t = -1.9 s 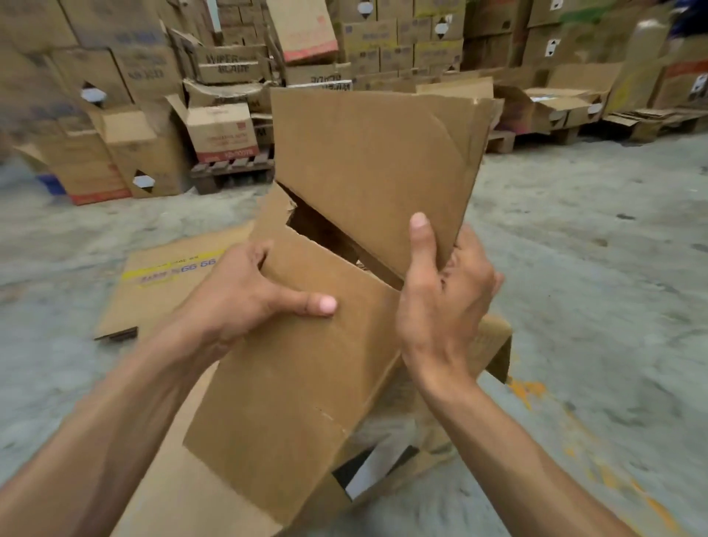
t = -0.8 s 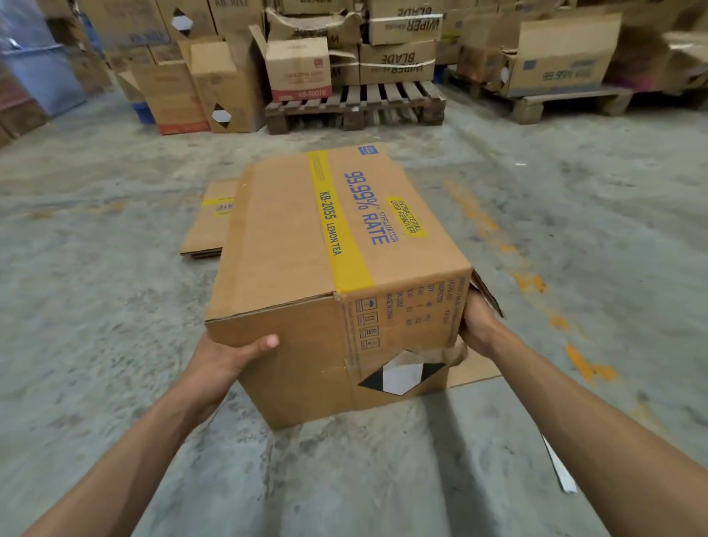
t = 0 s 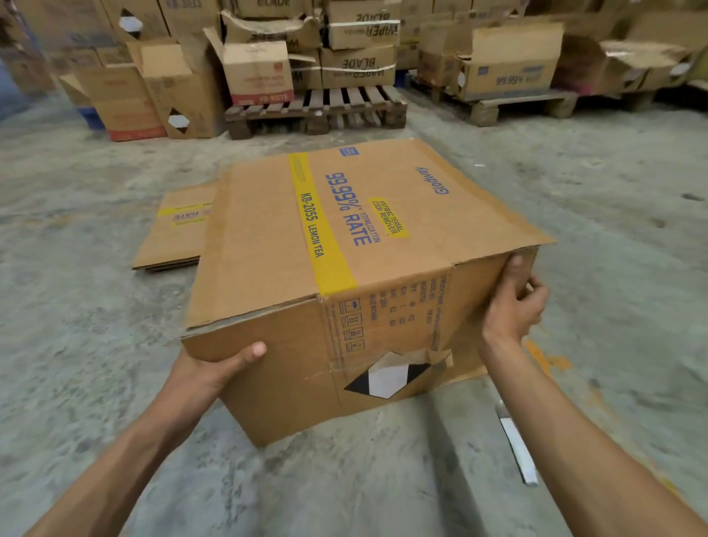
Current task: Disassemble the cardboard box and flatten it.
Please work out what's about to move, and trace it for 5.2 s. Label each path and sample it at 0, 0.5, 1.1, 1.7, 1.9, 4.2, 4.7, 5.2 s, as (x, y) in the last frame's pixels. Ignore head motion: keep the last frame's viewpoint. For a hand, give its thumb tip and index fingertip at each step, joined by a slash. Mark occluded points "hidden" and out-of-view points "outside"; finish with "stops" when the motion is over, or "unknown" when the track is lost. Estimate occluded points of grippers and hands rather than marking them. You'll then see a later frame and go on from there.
brown cardboard box with yellow stripe: (354, 271) (371, 275) (374, 273) (379, 265) (393, 264) hidden (474, 293) (466, 323)
left hand: (268, 340)/(248, 308) (250, 259)/(271, 266) (255, 224)/(257, 220) (366, 242)/(363, 246) (415, 320)/(387, 270) unknown
right hand: (524, 255)/(517, 276) (404, 245)/(417, 223) (380, 355)/(344, 279) (443, 342)/(427, 265) (527, 287)/(465, 247) unknown

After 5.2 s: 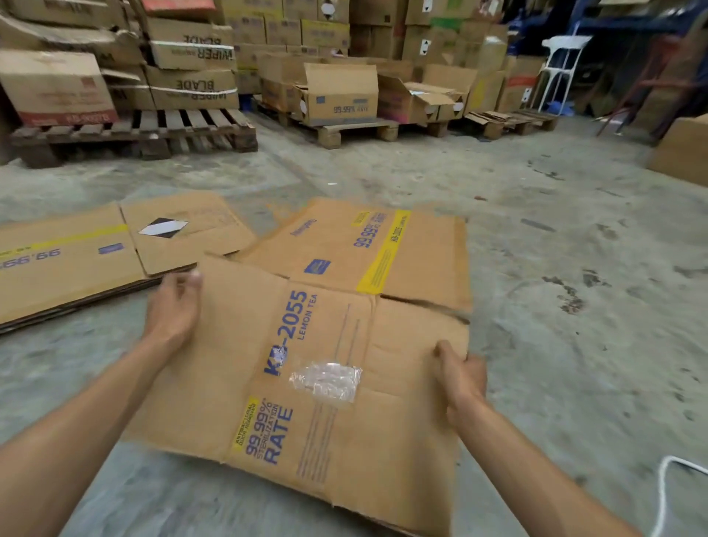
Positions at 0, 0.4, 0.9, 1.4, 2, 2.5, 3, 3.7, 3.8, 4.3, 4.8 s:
brown cardboard box with yellow stripe: (332, 332) (336, 357) (331, 354) (277, 333) (179, 384) (117, 413) (130, 411) (113, 413) (111, 417) (60, 425) (28, 434)
left hand: (195, 268)/(187, 277) (287, 379)/(269, 372) (281, 410)/(247, 399) (197, 419)/(182, 425) outside (92, 468)/(89, 457) (78, 453)/(74, 429) (65, 491)/(75, 438) (78, 535)/(78, 461) outside/(47, 453) outside/(26, 482)
right hand: (437, 345)/(441, 357) (404, 399)/(412, 398) (403, 391)/(425, 378) (295, 382)/(308, 378) (236, 432)/(233, 435) (207, 437)/(236, 451) (204, 417)/(211, 380) (224, 489)/(179, 416) (245, 498)/(186, 433) (206, 425)/(204, 397) (187, 387)/(179, 374)

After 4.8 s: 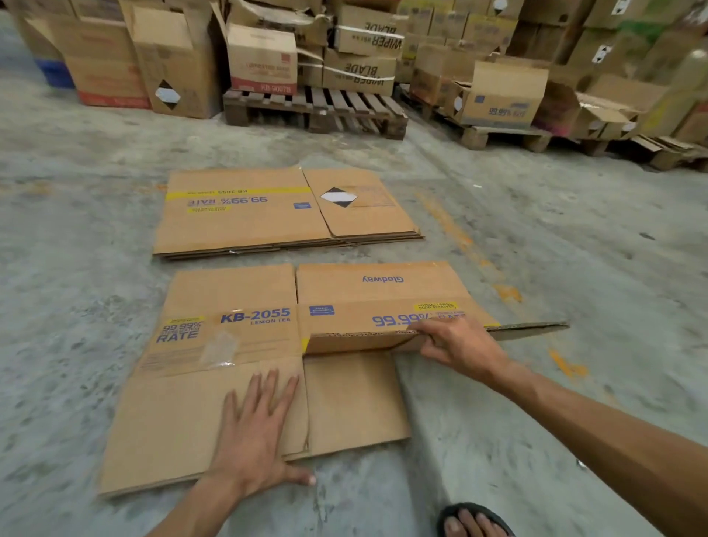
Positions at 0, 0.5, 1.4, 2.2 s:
brown cardboard box with yellow stripe: (310, 338) (324, 320) (332, 152) (299, 197)
left hand: (321, 480)/(293, 371) (300, 400)/(295, 371) (287, 163)/(276, 139) (273, 245)/(267, 222)
right hand: (428, 342)/(412, 329) (417, 360)/(398, 338) (415, 157)/(398, 142) (329, 236)/(319, 217)

